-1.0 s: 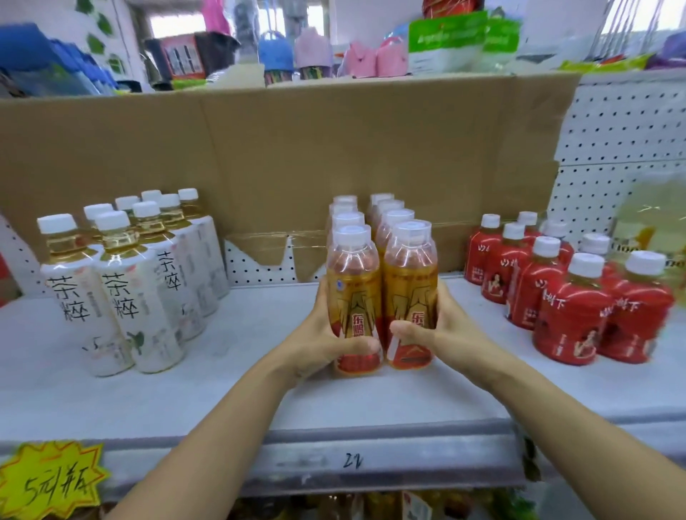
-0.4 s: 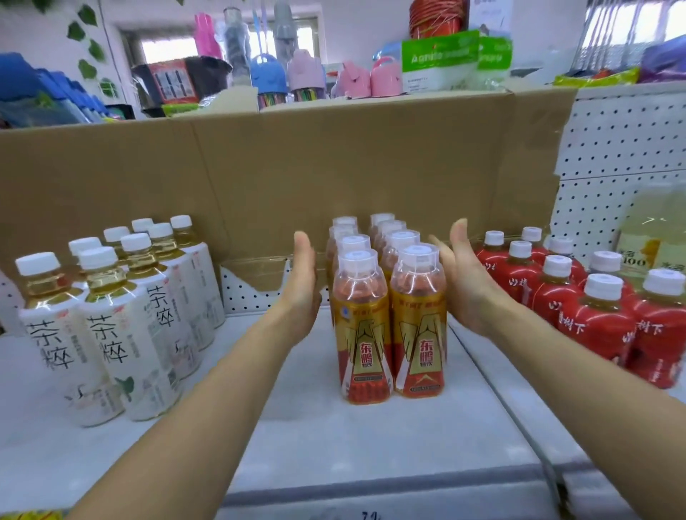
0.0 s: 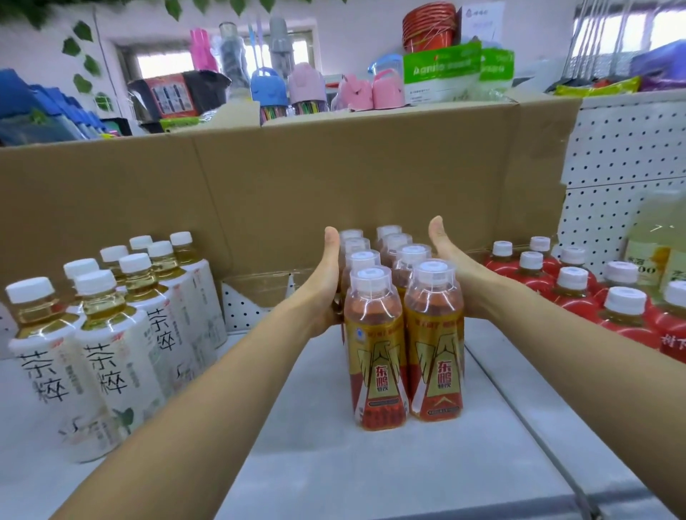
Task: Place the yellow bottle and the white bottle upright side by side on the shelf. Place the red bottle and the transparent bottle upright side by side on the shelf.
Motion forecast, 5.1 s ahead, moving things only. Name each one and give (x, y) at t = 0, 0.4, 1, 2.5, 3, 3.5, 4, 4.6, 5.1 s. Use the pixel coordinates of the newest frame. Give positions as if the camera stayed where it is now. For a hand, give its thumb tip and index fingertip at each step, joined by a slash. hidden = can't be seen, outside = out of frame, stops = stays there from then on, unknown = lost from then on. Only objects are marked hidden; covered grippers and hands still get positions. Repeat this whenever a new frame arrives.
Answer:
small red drink bottle: (620, 335) (620, 335) (620, 335) (616, 349) (621, 348) (621, 348) (621, 348) (621, 348) hidden
small red drink bottle: (673, 332) (673, 332) (673, 332) (666, 341) (685, 339) stops
left hand: (329, 225)/(375, 264) (405, 403)/(375, 334) (454, 382)/(397, 287) (645, 378)/(579, 319) outside outside outside outside outside
right hand: (431, 216)/(389, 266) (445, 359)/(427, 333) (525, 395)/(525, 320) (669, 370)/(656, 318) outside outside outside outside outside

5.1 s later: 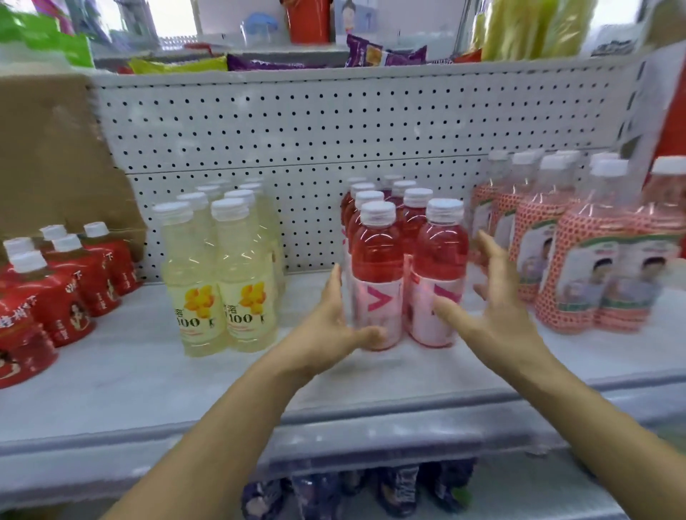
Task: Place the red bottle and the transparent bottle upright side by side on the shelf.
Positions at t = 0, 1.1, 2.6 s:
red bottle with pink label: (377, 277) (388, 270) (420, 271)
clear bottle with red dotted label: (584, 252) (584, 252) (515, 251)
clear bottle with red dotted label: (643, 249) (643, 249) (605, 244)
left hand: (388, 337)/(341, 261) (420, 321)/(368, 261) (580, 294)/(538, 254)
right hand: (429, 297)/(474, 233) (466, 317)/(480, 257) (603, 279)/(602, 244)

